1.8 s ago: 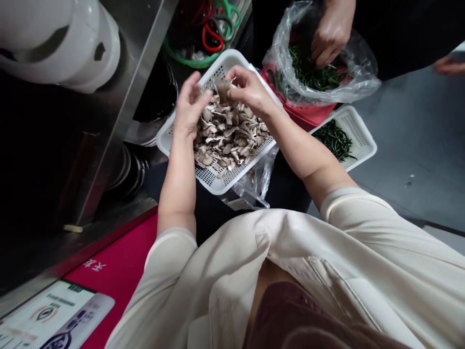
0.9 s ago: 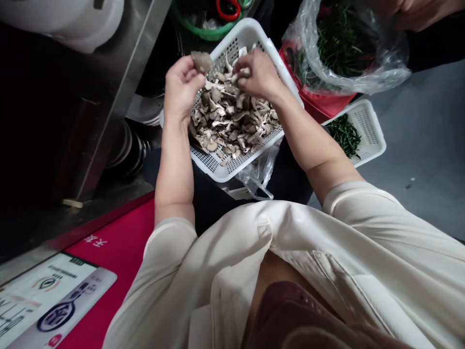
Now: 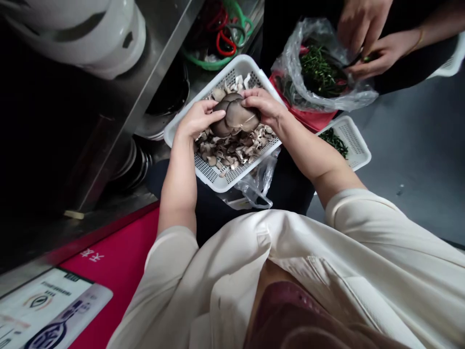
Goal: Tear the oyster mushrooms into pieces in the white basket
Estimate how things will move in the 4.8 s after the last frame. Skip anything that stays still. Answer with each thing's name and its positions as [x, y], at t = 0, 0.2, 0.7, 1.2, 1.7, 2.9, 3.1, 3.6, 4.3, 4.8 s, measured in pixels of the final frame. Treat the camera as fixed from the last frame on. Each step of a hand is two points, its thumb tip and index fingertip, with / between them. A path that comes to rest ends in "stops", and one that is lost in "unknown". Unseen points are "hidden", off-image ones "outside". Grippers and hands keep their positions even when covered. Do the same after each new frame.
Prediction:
large dark-capped oyster mushroom cluster: [235, 114] [235, 108] [239, 109] [262, 93] [240, 112] [248, 107] [248, 104] [243, 105] [244, 102] [263, 75]
left hand: [230, 114]/[222, 108] [229, 95]/[217, 105] [230, 92]/[223, 91] [214, 88]/[206, 93] [233, 100]/[227, 106] [233, 96]/[230, 93] [225, 92]/[221, 95] [240, 99]/[231, 98] [246, 105]/[235, 91] [209, 87]/[209, 87]
right hand: [236, 106]/[239, 103] [234, 99]/[239, 94] [237, 112]/[239, 95] [256, 91]/[256, 84] [234, 123]/[234, 95] [241, 100]/[248, 86] [240, 90]/[251, 80] [235, 96]/[242, 91] [236, 90]/[240, 79] [255, 65]/[264, 74]

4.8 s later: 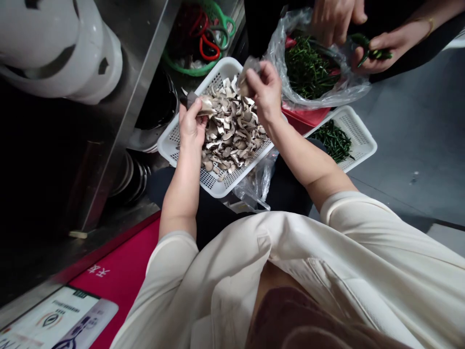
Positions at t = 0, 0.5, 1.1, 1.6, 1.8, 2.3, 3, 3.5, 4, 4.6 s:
large dark-capped oyster mushroom cluster: [248, 78] [221, 106] [223, 118] [220, 118] [220, 116] [207, 110] hidden hidden hidden hidden
pale grey oyster mushroom: hidden hidden hidden hidden hidden hidden [195, 149] [216, 121] [223, 116] [208, 99]
left hand: [196, 95]/[196, 96] [221, 102]/[215, 99] [217, 99]/[218, 101] [218, 97]/[218, 100] [224, 104]/[215, 101] [180, 84]/[173, 75] [152, 90]/[168, 91] [212, 114]/[204, 115] [227, 123]/[212, 110] [211, 103]/[203, 107]
right hand: [238, 69]/[250, 76] [222, 99]/[232, 88] [224, 96]/[228, 92] [215, 110]/[221, 103] [216, 112]/[222, 102] [235, 103]/[231, 92] [205, 162]/[202, 158] [213, 116]/[219, 109] [216, 125]/[218, 113] [233, 84]/[234, 87]

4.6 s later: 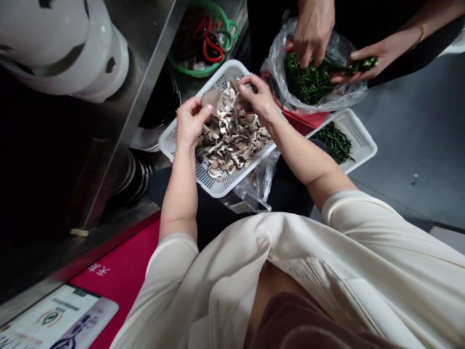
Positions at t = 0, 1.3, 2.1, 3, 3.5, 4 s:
pale grey oyster mushroom: [211, 99] [227, 114] [200, 110] hidden hidden hidden
grey-beige oyster mushroom cluster with thick stem: hidden hidden hidden [206, 130] [223, 112] [209, 109]
left hand: [215, 103]/[206, 107] [227, 115]/[217, 111] [209, 111]/[202, 112] [183, 97]/[182, 87] [228, 115]/[212, 112] [190, 90]/[194, 98]
right hand: [236, 85]/[237, 88] [218, 120]/[226, 113] [232, 106]/[236, 103] [199, 129]/[202, 122] [223, 102]/[228, 91] unknown

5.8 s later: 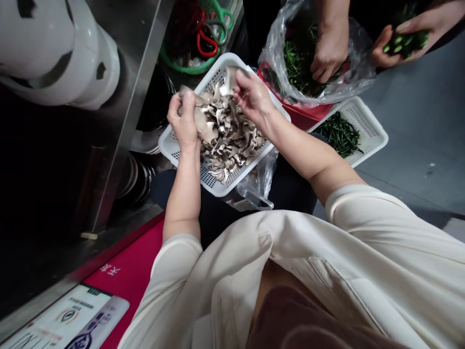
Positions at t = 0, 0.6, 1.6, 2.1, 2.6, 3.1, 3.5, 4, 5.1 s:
grey-beige oyster mushroom cluster with thick stem: [199, 115] [197, 128] [196, 112] [214, 116] [200, 124] [212, 126] [205, 112] hidden hidden
left hand: [191, 91]/[188, 103] [198, 94]/[195, 104] [178, 92]/[186, 103] [199, 85]/[200, 110] [169, 90]/[184, 106] [216, 112]/[210, 108] [202, 118]/[198, 110] [216, 104]/[205, 109] [215, 113]/[191, 91]
right hand: [220, 73]/[231, 80] [223, 90]/[232, 91] [201, 132]/[213, 121] [195, 117]/[211, 106] [208, 109]/[214, 95] [217, 119]/[213, 94] [221, 120]/[215, 113] [199, 126]/[213, 114] [207, 119]/[216, 109]

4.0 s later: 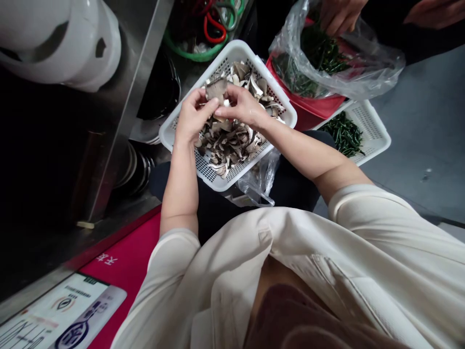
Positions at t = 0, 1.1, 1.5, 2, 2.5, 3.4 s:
grey oyster mushroom cap: [217, 91] [213, 97] [205, 95] [200, 103] hidden hidden
small pale oyster mushroom piece: hidden hidden hidden hidden [194, 131] [205, 113]
left hand: [221, 94]/[209, 99] [220, 104]/[195, 79] [217, 105]/[194, 85] [213, 117]/[191, 99] [179, 111]/[177, 85] [197, 120]/[201, 111]
right hand: [202, 116]/[217, 105] [211, 109]/[221, 99] [216, 90]/[223, 90] [215, 107]/[223, 104] [197, 146]/[194, 140] [211, 122]/[196, 96]

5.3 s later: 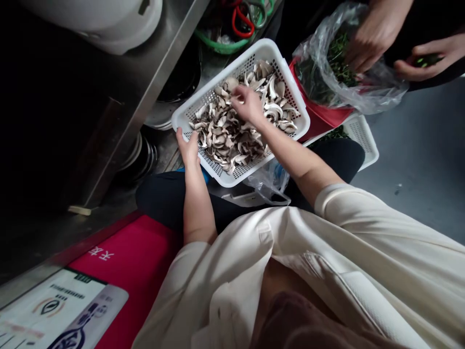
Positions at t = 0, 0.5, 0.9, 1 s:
right hand: [229, 103]/[228, 99] [209, 138]/[209, 119] unknown

